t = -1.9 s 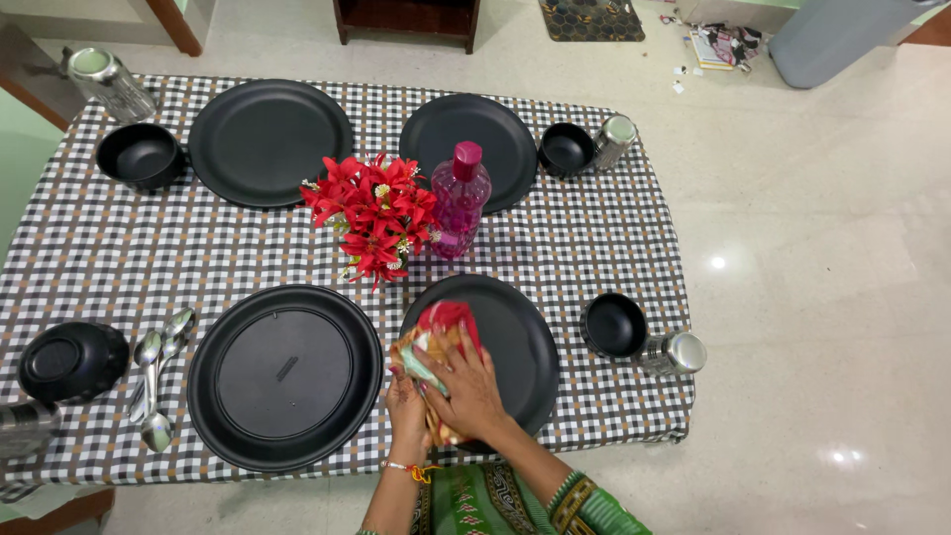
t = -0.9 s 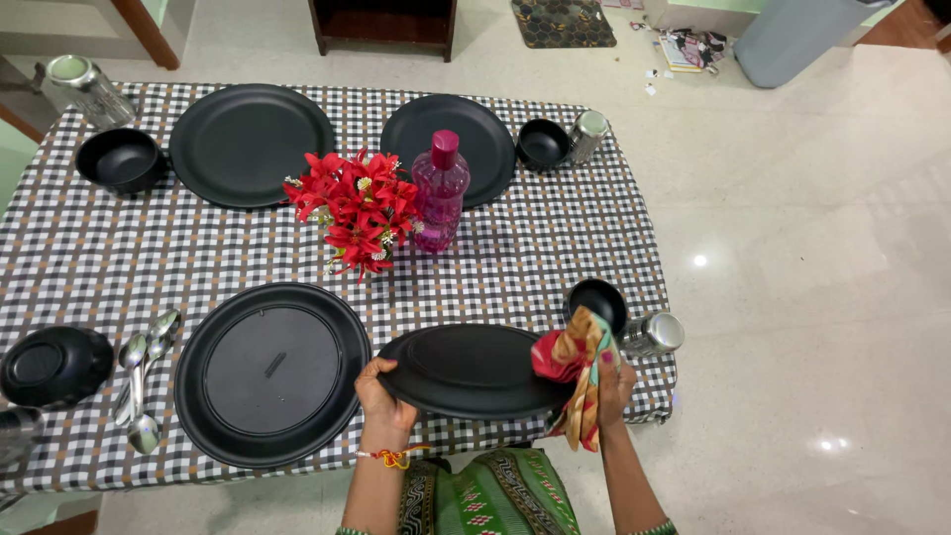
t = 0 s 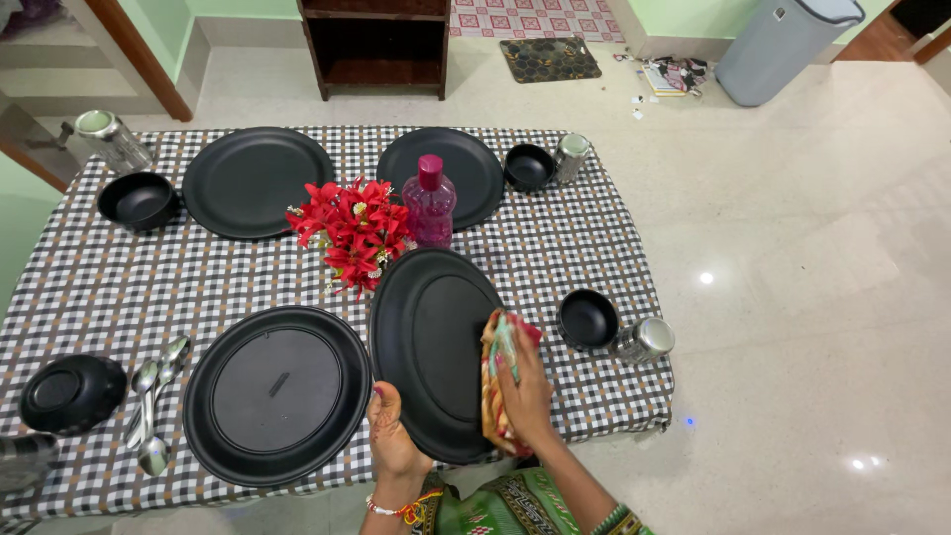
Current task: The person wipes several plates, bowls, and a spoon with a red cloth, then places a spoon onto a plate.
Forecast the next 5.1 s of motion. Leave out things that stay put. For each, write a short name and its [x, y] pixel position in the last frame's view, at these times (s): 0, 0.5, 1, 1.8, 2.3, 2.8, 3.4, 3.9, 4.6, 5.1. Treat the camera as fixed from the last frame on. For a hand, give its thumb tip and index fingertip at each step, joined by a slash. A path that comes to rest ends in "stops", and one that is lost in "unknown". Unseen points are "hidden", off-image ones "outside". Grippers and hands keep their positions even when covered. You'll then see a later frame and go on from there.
red patterned cloth: [502, 374] [538, 315] [598, 363] [504, 310] [500, 398] [556, 392] [583, 392] [531, 403] [498, 377] [487, 397]
round black plate: [443, 354] [498, 388] [504, 391] [512, 399] [472, 324] [519, 336] [498, 364] [486, 324] [516, 361] [480, 356]
left hand: [379, 391]/[404, 379] [415, 408]/[434, 400] [401, 380]/[423, 371] [438, 380]/[447, 354] [439, 369]/[419, 334] [450, 357]/[451, 341] [401, 329]/[415, 326] [451, 370]/[431, 352] [452, 367]/[472, 371] [419, 367]/[439, 366]
right hand: [501, 353]/[511, 327] [552, 283]/[553, 270] [629, 341]/[605, 337] [479, 313]/[485, 272] [517, 355]/[500, 360] [568, 358]/[571, 355] [568, 362]/[573, 337] [533, 364]/[537, 355] [482, 397]/[489, 338] [472, 422]/[474, 368]

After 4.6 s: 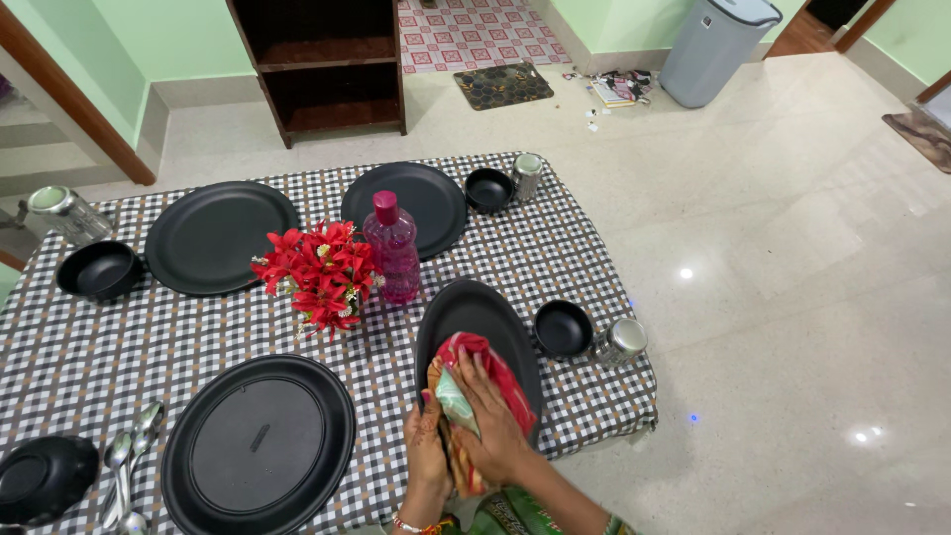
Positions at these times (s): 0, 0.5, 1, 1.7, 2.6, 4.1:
red patterned cloth: [473, 398] [465, 420] [513, 377] [537, 437] [534, 446] outside
round black plate: [477, 379] [441, 379] [455, 405] [460, 380] [452, 378] [452, 390]
left hand: [429, 394]/[450, 396] [395, 399]/[416, 395] [387, 417]/[409, 426] [393, 412]/[414, 441] [418, 442]/[387, 430] outside/[251, 532]
right hand: [460, 420]/[460, 361] [452, 447]/[450, 393] [509, 353]/[517, 329] [537, 404]/[539, 394] [551, 405]/[543, 402] [455, 478]/[422, 482]

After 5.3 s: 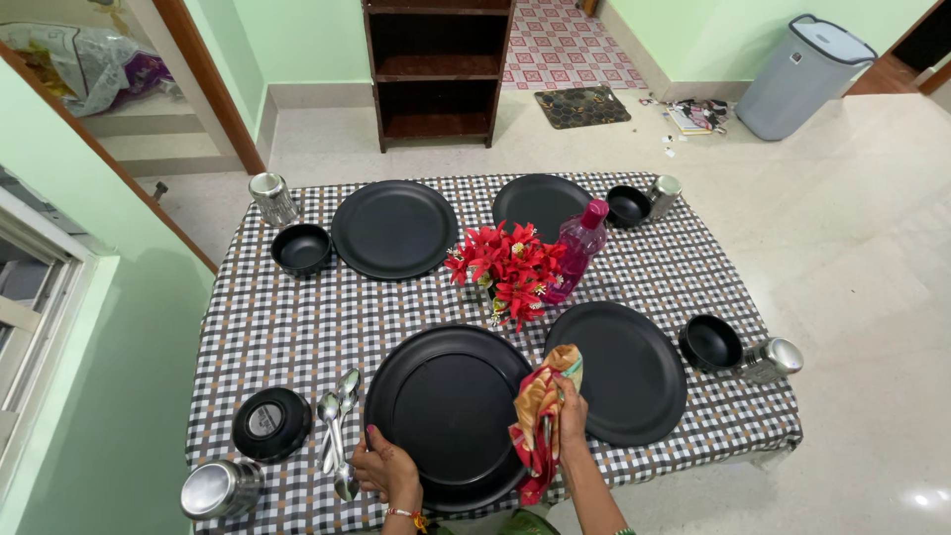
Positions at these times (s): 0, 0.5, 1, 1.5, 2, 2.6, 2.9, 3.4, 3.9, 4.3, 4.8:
red patterned cloth: [542, 416] [605, 402] [585, 347] [492, 409] [486, 436] [499, 411] [503, 329] [544, 351] [554, 364] [524, 385] [548, 357]
round black plate: [450, 416] [482, 433] [457, 407] [498, 415] [445, 394] [453, 389] [511, 399] [474, 395] [459, 356] [470, 333] [470, 339]
left hand: [371, 419]/[364, 438] [390, 440]/[414, 421] [394, 436]/[412, 418] [445, 441]/[458, 425] [407, 445]/[425, 433] [408, 450]/[425, 427] [451, 436]/[469, 432] [394, 439]/[417, 424] [387, 398]/[397, 386] [452, 390]/[434, 376] [417, 379]/[411, 367]
right hand: [561, 377]/[546, 380] [607, 383]/[586, 377] [604, 345]/[589, 327] [482, 450]/[449, 406] [477, 468]/[468, 398] [484, 445]/[477, 379] [478, 364]/[462, 307] [535, 319]/[528, 301] [551, 346]/[553, 312] [534, 364]/[540, 350] [552, 340]/[559, 318]

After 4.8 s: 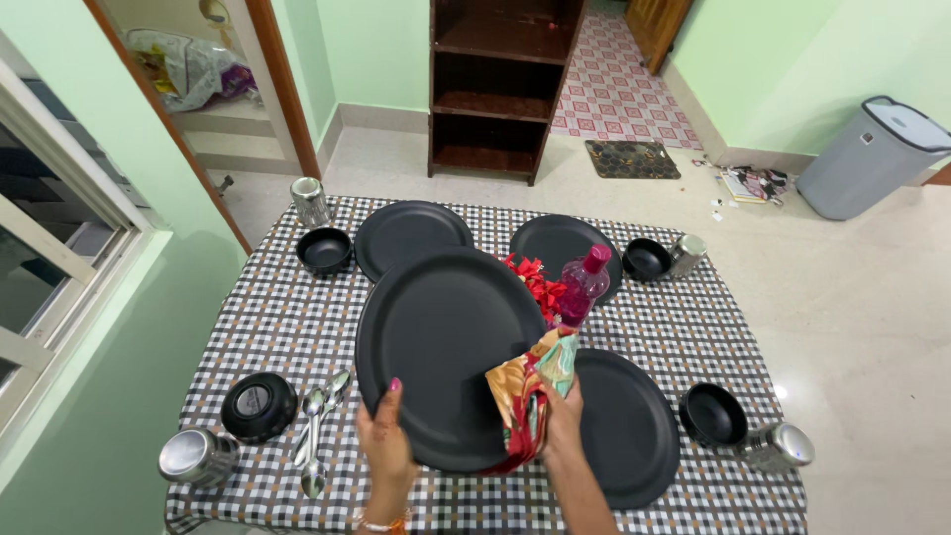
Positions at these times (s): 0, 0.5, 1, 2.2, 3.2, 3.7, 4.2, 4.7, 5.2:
red patterned cloth: [529, 394] [555, 421] [547, 420] [547, 429] [554, 375] [592, 429] [472, 383] [441, 438] [499, 409]
round black plate: [453, 360] [460, 390] [472, 371] [471, 370] [465, 424] [476, 455] [468, 459] [464, 447] [422, 383]
left hand: [390, 386]/[391, 375] [370, 374]/[403, 371] [415, 414]/[426, 398] [411, 417]/[427, 402] [375, 455]/[403, 449] [373, 436]/[380, 420] [416, 450]/[432, 424] [399, 466]/[417, 437] [372, 442]/[372, 403]
right hand: [534, 377]/[549, 358] [550, 399]/[561, 356] [551, 403]/[566, 370] [553, 411]/[569, 376] [569, 341]/[556, 335] [614, 424]/[595, 409] [464, 398]/[460, 346] [426, 482]/[412, 421] [500, 373]/[485, 379]

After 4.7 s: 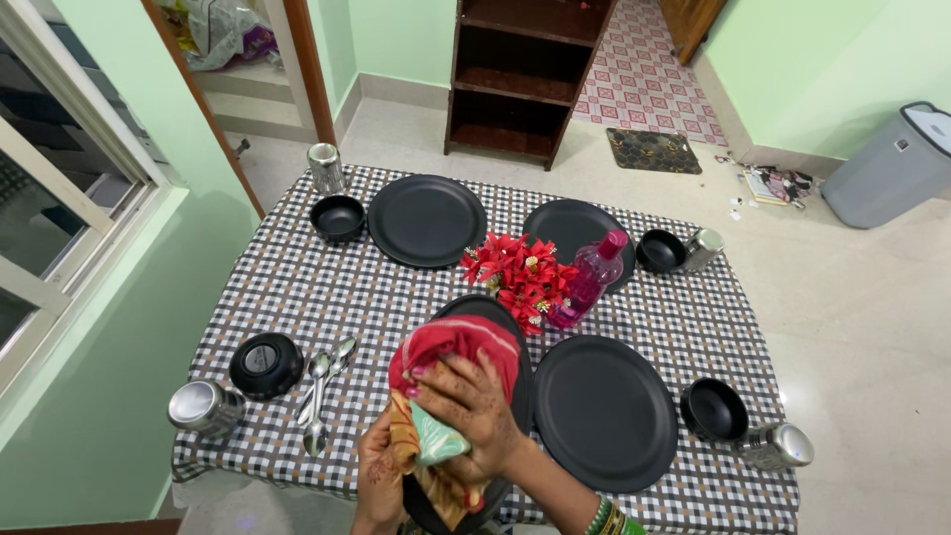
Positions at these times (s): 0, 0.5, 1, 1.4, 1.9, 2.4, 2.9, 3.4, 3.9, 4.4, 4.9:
red patterned cloth: [446, 401] [500, 382] [539, 371] [533, 386] [572, 372] [505, 403] [511, 353] [494, 328] [567, 371] [482, 443] [480, 382]
round black plate: [467, 413] [427, 350] [444, 359] [474, 321] [484, 378] [465, 373] [448, 378] [468, 402] [455, 408] [445, 411] [431, 408]
left hand: [402, 427]/[421, 400] [378, 401]/[378, 364] [351, 344]/[375, 362] [420, 388]/[415, 366] [401, 370]/[410, 383] [411, 381]/[426, 406] [384, 392]/[403, 406] [414, 402]/[423, 419] [338, 402]/[364, 387] [381, 394]/[396, 377] [363, 410]/[379, 389]
right hand: [429, 442]/[418, 383] [504, 348]/[488, 352] [543, 346]/[530, 342] [549, 368]/[530, 359] [581, 351]/[581, 343] [509, 402]/[533, 368] [509, 339]/[526, 306] [488, 335]/[504, 286] [596, 360]/[582, 329] [480, 450]/[478, 419] [468, 378]/[479, 339]

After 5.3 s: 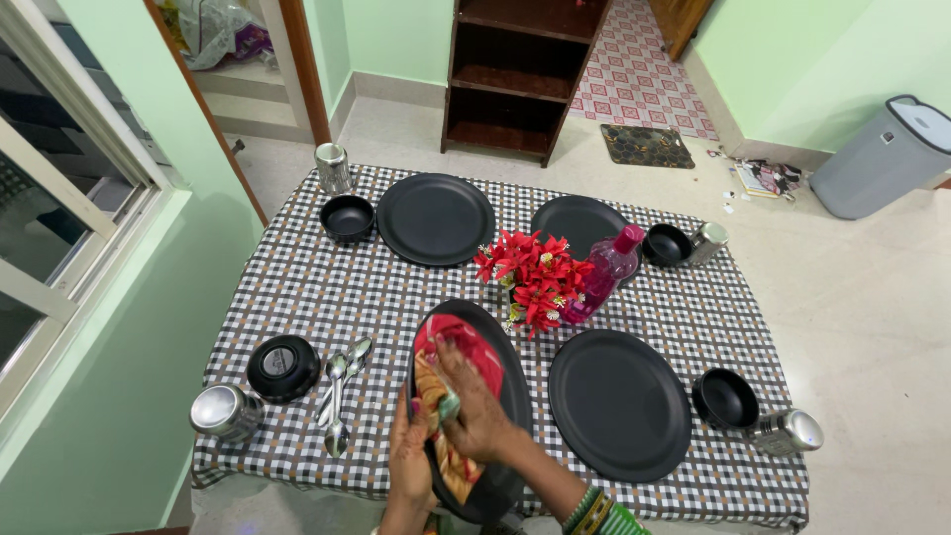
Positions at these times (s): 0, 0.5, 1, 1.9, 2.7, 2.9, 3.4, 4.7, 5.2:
red patterned cloth: [453, 389] [509, 359] [500, 410] [535, 396] [480, 422] [493, 351] [435, 407] [508, 505] outside
round black plate: [470, 410] [463, 404] [469, 340] [474, 336] [478, 386] [479, 394] [451, 404] [454, 390] [456, 385]
left hand: [420, 405]/[416, 377] [416, 414]/[408, 382] [438, 390]/[409, 355] [447, 385]/[425, 367] [421, 390]/[444, 393] [411, 406]/[434, 397] [382, 422]/[406, 422] [403, 424]/[381, 408] [402, 491]/[402, 478]
right hand: [438, 409]/[439, 346] [519, 338]/[513, 327] [518, 395]/[508, 388] [550, 372]/[557, 357] [462, 436]/[471, 382] [473, 360]/[477, 317] [423, 435]/[407, 390] [532, 481]/[524, 473] outside/[542, 515]

